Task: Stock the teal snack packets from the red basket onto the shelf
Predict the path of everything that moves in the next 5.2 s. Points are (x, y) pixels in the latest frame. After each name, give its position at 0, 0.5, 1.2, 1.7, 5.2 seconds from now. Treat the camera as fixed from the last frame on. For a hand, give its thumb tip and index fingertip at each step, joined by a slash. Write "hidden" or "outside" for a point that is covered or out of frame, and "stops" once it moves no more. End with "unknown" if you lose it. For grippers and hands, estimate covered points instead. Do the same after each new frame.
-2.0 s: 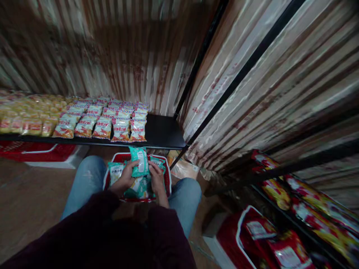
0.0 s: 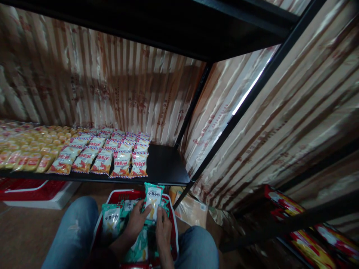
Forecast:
teal snack packet: (153, 201) (159, 201) (166, 194) (169, 177) (155, 143)
left hand: (152, 204)/(149, 201) (155, 204)/(153, 198) (160, 199)/(158, 197) (161, 182)/(159, 182) (161, 146)/(161, 144)
right hand: (160, 209)/(156, 208) (166, 209)/(161, 207) (173, 203)/(167, 201) (173, 186)/(172, 185) (159, 148)/(157, 145)

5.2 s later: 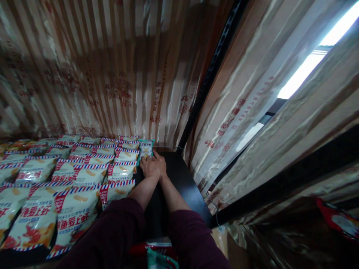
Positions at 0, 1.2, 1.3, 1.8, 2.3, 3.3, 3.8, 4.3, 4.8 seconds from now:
left hand: (155, 156)/(154, 153) (155, 160)/(154, 159) (157, 163)/(157, 163) outside outside outside outside outside outside
right hand: (152, 159)/(150, 154) (156, 161)/(156, 153) (158, 163)/(157, 155) outside/(155, 249) outside outside unknown

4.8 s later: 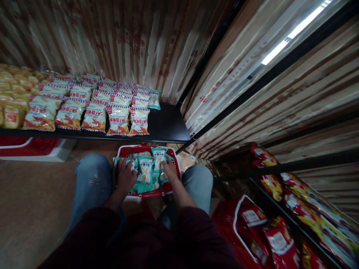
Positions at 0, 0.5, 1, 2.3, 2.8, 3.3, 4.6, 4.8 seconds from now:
teal snack packet: (145, 170) (145, 170) (148, 170) (154, 162) (155, 162) (152, 162) (154, 166) (156, 164)
left hand: (132, 170)/(133, 162) (136, 173)/(136, 164) (136, 178)/(135, 167) (148, 156)/(146, 157) (150, 161)/(145, 155) (156, 160)/(149, 157) (148, 158)/(148, 157) (149, 159)/(150, 156)
right hand: (162, 162)/(164, 160) (165, 167)/(169, 158) (157, 167)/(156, 157) (156, 165)/(154, 159) (158, 165)/(156, 160) (161, 166)/(155, 162) (163, 164)/(159, 161) (163, 164)/(160, 159)

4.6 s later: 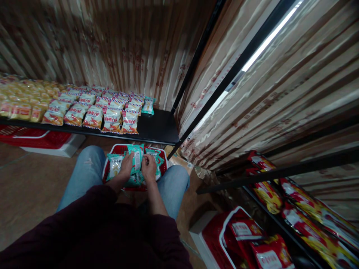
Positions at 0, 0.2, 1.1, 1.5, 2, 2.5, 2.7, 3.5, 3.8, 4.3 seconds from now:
teal snack packet: (136, 159) (138, 157) (148, 154) (145, 151) (151, 150) (152, 149) (153, 147) (159, 129) (160, 125) (158, 117)
left hand: (133, 153)/(135, 153) (133, 153)/(136, 151) (141, 156)/(142, 158) (141, 154)/(140, 155) (144, 153)/(143, 152) (146, 153)/(145, 152) (147, 151)/(145, 150) (153, 134)/(151, 134) (153, 133)/(153, 127) (153, 127)/(154, 121)
right hand: (145, 159)/(143, 156) (144, 158)/(143, 155) (152, 155)/(151, 152) (149, 155)/(151, 153) (151, 155)/(154, 152) (154, 153)/(155, 151) (155, 152)/(156, 150) (161, 133)/(164, 130) (161, 130)/(164, 127) (159, 122)/(162, 120)

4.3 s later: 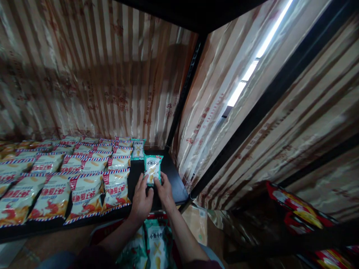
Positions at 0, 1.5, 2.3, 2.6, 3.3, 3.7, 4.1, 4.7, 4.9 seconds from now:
teal snack packet: (153, 170) (141, 156) (142, 156) (140, 156) (139, 155) stops
left hand: (149, 188)/(148, 176) (144, 175)/(142, 168) (142, 173)/(141, 166) (143, 173)/(141, 166) (143, 174)/(140, 167) (143, 174)/(141, 166) (143, 174)/(141, 167) (145, 198)/(150, 189) (147, 217)/(152, 201)
right hand: (156, 178)/(158, 172) (146, 162)/(147, 158) (146, 162)/(147, 159) (145, 161)/(146, 158) (144, 161)/(147, 155) (144, 160)/(146, 155) (145, 163)/(148, 158) (151, 186)/(147, 181) (151, 200)/(145, 195)

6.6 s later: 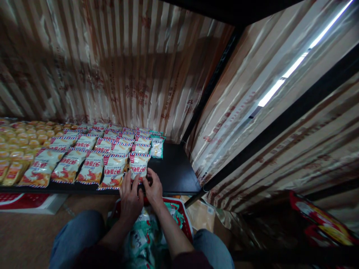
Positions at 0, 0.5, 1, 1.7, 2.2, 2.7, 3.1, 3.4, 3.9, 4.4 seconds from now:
teal snack packet: hidden hidden (116, 238) (127, 249) (128, 250) (142, 240) (147, 239) (147, 243) (147, 242) (146, 237)
left hand: (138, 188)/(138, 175) (138, 192)/(142, 179) (137, 242)/(143, 227) (126, 250)/(124, 225) (124, 247)/(120, 222) (138, 238)/(131, 217) (143, 227)/(137, 218) (146, 230)/(142, 225) (142, 224)/(139, 223) (139, 219)/(138, 221)
right hand: (146, 178)/(147, 169) (153, 186)/(153, 177) (165, 227)/(161, 219) (136, 255)/(136, 232) (137, 256)/(138, 236) (148, 244)/(146, 230) (153, 244)/(147, 226) (153, 238)/(146, 227) (156, 235)/(147, 230) (150, 245)/(147, 227)

